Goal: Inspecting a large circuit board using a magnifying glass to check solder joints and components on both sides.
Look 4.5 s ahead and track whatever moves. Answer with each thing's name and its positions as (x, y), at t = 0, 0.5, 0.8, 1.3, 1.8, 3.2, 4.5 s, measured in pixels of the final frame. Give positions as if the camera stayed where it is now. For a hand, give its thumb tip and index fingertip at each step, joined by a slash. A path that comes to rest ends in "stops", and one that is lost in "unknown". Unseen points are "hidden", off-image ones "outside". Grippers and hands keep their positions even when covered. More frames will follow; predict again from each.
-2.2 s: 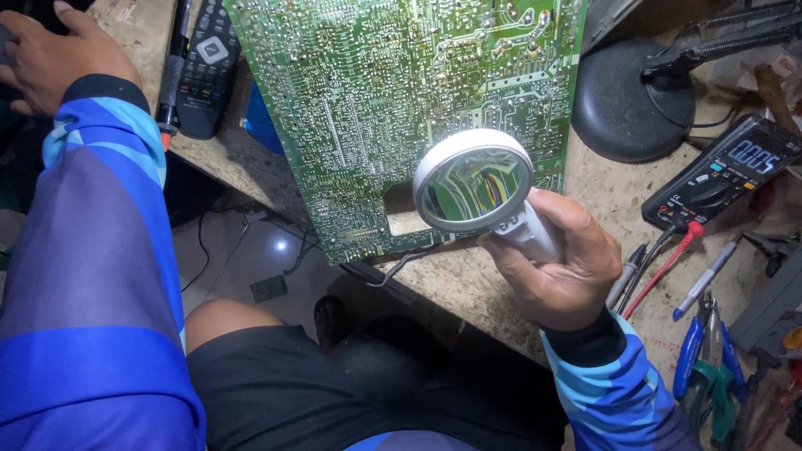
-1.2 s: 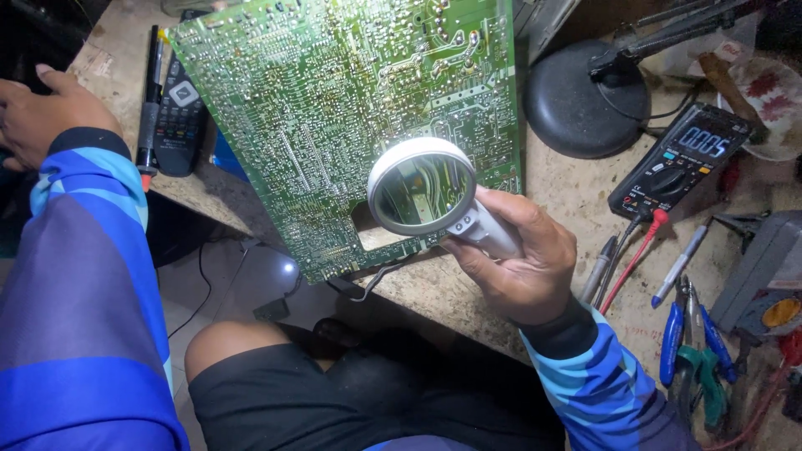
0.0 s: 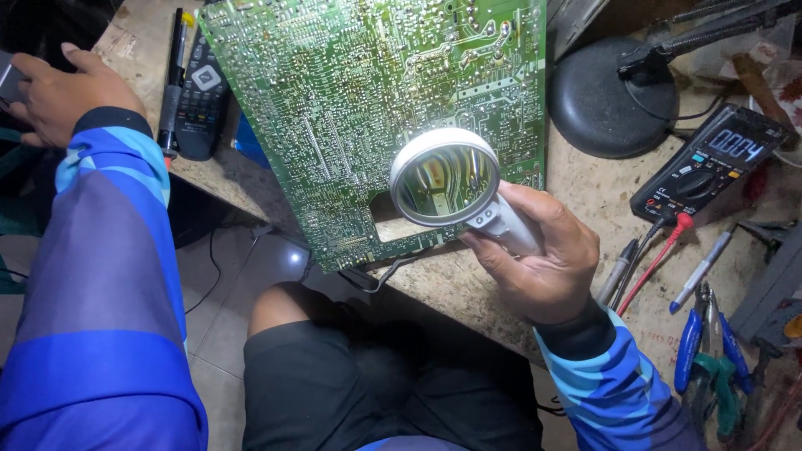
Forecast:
white handheld magnifying glass: (457, 189) (459, 192) (458, 192) (460, 191) (473, 196) (460, 198) (454, 197)

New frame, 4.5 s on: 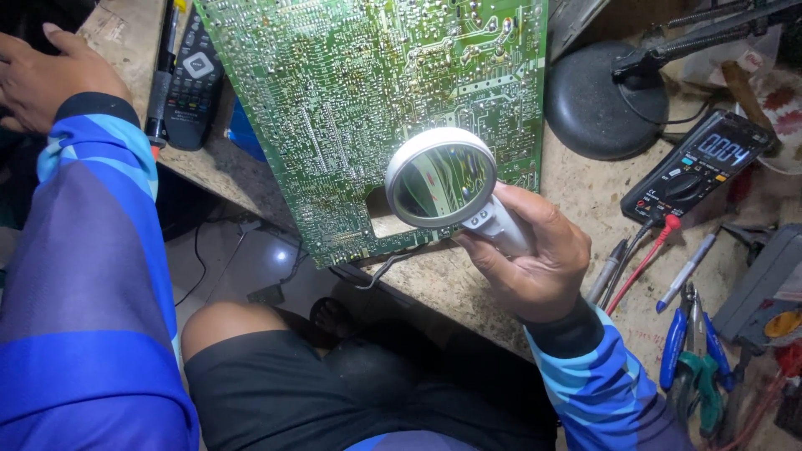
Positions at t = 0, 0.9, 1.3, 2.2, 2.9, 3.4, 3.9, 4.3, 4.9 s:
white handheld magnifying glass: (452, 192) (452, 192) (455, 190) (454, 190) (469, 192) (462, 195) (460, 194) stops
left hand: (43, 28)/outside (45, 29)/(3, 36) (43, 28)/(0, 35) (43, 28)/(10, 38) (46, 30)/(19, 33) (47, 28)/(16, 30) (44, 24)/(18, 31) (44, 29)/(12, 36) (45, 30)/outside
right hand: (463, 237)/(500, 189) (461, 237)/(499, 189) (462, 237)/(500, 189) (463, 237)/(498, 190) (472, 237)/(516, 194) (466, 239)/(506, 195) (465, 238)/(504, 194) stops

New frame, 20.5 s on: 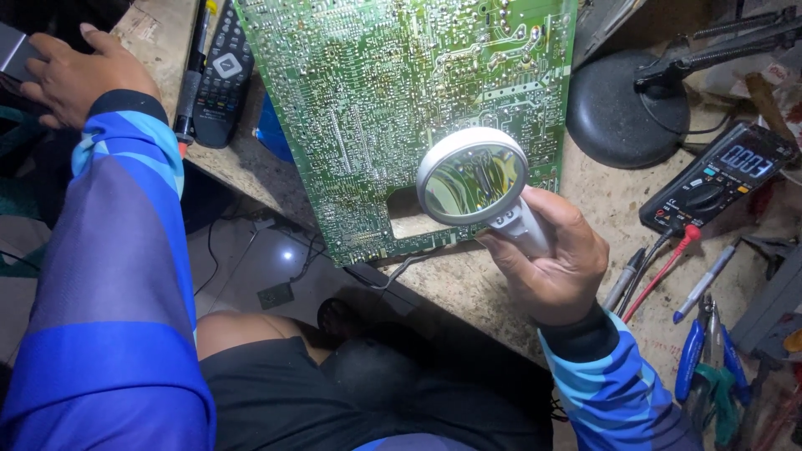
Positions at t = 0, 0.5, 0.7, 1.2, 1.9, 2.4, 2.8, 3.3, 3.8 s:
white handheld magnifying glass: (481, 189) (483, 189) (480, 191) (479, 191) (479, 190) (479, 191) (477, 191) (477, 196) (470, 201)

